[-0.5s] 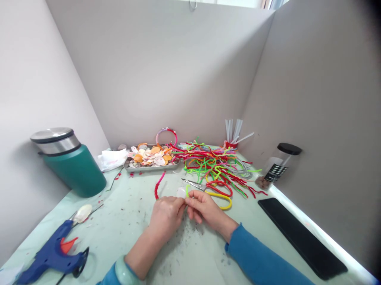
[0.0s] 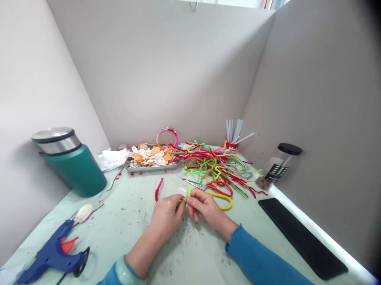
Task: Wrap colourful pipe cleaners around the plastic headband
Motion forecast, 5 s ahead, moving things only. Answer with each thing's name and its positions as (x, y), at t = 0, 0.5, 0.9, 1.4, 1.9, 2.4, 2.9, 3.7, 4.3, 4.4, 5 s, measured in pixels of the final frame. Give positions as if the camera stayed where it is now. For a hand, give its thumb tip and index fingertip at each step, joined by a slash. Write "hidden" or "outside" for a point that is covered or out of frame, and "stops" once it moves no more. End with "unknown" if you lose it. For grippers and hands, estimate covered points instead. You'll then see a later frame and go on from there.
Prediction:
lime green pipe cleaner: (189, 192) (191, 191) (191, 194) (193, 192) (193, 192) (195, 192) (187, 203) (186, 192) (185, 195) (186, 194) (188, 192)
left hand: (183, 201)/(183, 209) (183, 202)/(184, 211) (184, 200)/(186, 205) (182, 198)/(182, 204) (184, 198)/(181, 207) (181, 198)/(182, 197) (182, 202)/(182, 205) (186, 202)/(184, 206) (186, 204)/(186, 209) stops
right hand: (188, 198)/(189, 204) (188, 198)/(190, 210) (193, 189)/(193, 197) (187, 197)/(190, 202) (188, 196)/(188, 199) (190, 194)/(193, 205) (190, 196)/(188, 199) (189, 196)/(182, 202) (187, 195)/(188, 207) stops

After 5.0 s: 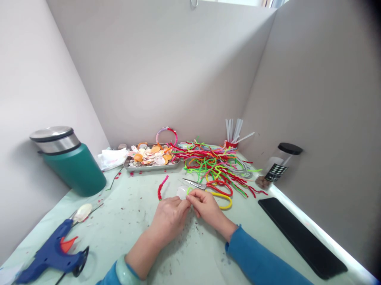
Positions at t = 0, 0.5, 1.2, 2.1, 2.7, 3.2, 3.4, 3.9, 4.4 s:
lime green pipe cleaner: (188, 192) (188, 191) (187, 195) (186, 192) (191, 189) (191, 192) (188, 195) (188, 199) (187, 204)
left hand: (185, 207)/(188, 210) (183, 202)/(183, 201) (182, 202)/(183, 207) (181, 205)/(182, 210) (181, 196)/(182, 199) (180, 198)/(181, 201) (179, 198)/(179, 201) (180, 202)/(181, 206) (180, 203)/(182, 204)
right hand: (188, 196)/(189, 204) (188, 197)/(188, 201) (188, 202)/(187, 207) (187, 204)/(187, 208) (188, 195)/(190, 199) (187, 197)/(187, 201) (189, 194)/(188, 192) (192, 197)/(190, 178) (190, 203)/(186, 203)

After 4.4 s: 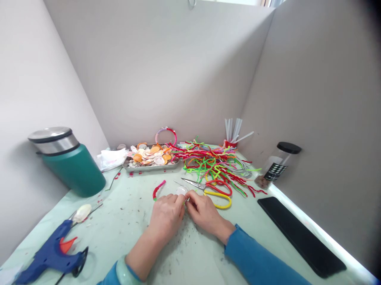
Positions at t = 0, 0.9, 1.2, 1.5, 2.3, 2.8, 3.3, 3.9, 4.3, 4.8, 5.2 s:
lime green pipe cleaner: (186, 203) (186, 203) (184, 193) (185, 191) (187, 191) (189, 190) (191, 191) (191, 194) (188, 195) (185, 198) (187, 202)
left hand: (179, 203)/(181, 204) (180, 203)/(182, 205) (183, 203)/(184, 203) (182, 203)/(185, 201) (183, 202)/(185, 201) (184, 203)/(185, 210) (179, 197)/(180, 199) (183, 198)/(182, 201) (181, 195)/(179, 200) (183, 199)/(182, 202) (182, 201)/(180, 207)
right hand: (189, 203)/(185, 203) (190, 209)/(179, 201) (189, 209)/(177, 197) (188, 201)/(181, 195) (185, 199)/(185, 201) (187, 195)/(188, 202) (186, 195)/(187, 198) (185, 197)/(186, 199) (192, 188)/(188, 193) (194, 186)/(192, 187) (190, 192)/(191, 202)

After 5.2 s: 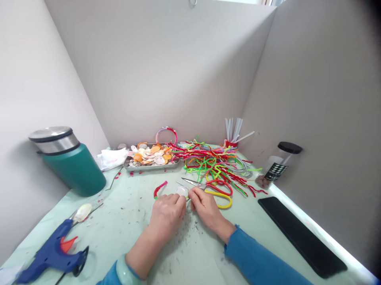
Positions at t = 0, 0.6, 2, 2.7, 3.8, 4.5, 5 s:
lime green pipe cleaner: (188, 202) (185, 193) (191, 191) (191, 194) (187, 195) (181, 200) (187, 203)
right hand: (190, 192)/(191, 202) (189, 193)/(186, 206) (186, 194)/(187, 201) (186, 198)/(186, 202) (186, 196)/(187, 199) (191, 197)/(185, 189) (192, 203)/(184, 203)

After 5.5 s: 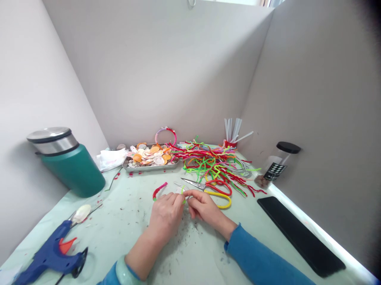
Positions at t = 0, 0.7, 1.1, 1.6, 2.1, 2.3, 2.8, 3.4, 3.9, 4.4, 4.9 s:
thin headband partly wrapped in pink, red and green: (155, 192) (163, 190) (162, 191) (160, 191) (158, 192) (157, 192) (155, 191) (151, 191) (147, 191) (134, 193) (128, 195)
lime green pipe cleaner: (183, 193) (185, 200) (186, 197) (188, 195) (187, 198) (188, 196) (187, 196) (189, 198) (184, 195) (174, 192) (169, 189)
scissors with red and yellow handles: (208, 188) (208, 188) (208, 188) (208, 188) (208, 188) (208, 188) (208, 188) (208, 188) (198, 185) (199, 189) (194, 194)
left hand: (181, 200)/(182, 203) (185, 202)/(182, 202) (184, 204)/(185, 210) (182, 197)/(185, 201) (181, 200)/(187, 198) (182, 199)/(187, 199) (180, 199)/(183, 201) (180, 200)/(181, 203) (176, 198)/(179, 196) (165, 197)/(170, 195) (161, 195)/(163, 195)
right hand: (190, 201)/(180, 196) (189, 192)/(190, 195) (187, 197)/(186, 201) (189, 197)/(187, 196) (186, 201)/(184, 197) (187, 198)/(187, 197) (186, 199)/(186, 195) (189, 198)/(187, 200) (197, 188)/(198, 191) (208, 194)/(205, 186) (200, 200)/(193, 185)

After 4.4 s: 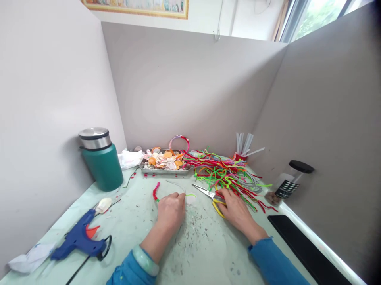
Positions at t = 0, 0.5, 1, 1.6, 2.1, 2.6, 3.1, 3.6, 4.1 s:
thin headband partly wrapped in pink, red and green: (155, 192) (149, 192) (148, 193) (149, 193) (149, 192) (151, 192) (166, 193) (176, 190) (183, 190)
lime green pipe cleaner: (189, 195) (184, 192) (182, 192) (182, 191) (182, 190) (186, 190) (197, 195) (193, 197) (194, 198)
scissors with red and yellow handles: (213, 196) (210, 198) (208, 204) (209, 202) (209, 202) (215, 196) (220, 194) stops
left hand: (182, 198)/(185, 198) (177, 196)/(179, 197) (176, 194)/(177, 195) (177, 193)/(177, 195) (177, 193)/(179, 193) (180, 193)/(181, 191) (192, 197)/(195, 195) (192, 198)/(196, 194) (197, 198)/(198, 200)
right hand: (221, 202)/(218, 194) (215, 206)/(208, 191) (212, 210)/(205, 197) (214, 208)/(207, 196) (214, 208)/(206, 197) (219, 200)/(217, 193) (203, 194)/(201, 203) (199, 205)/(198, 211) (202, 201)/(200, 207)

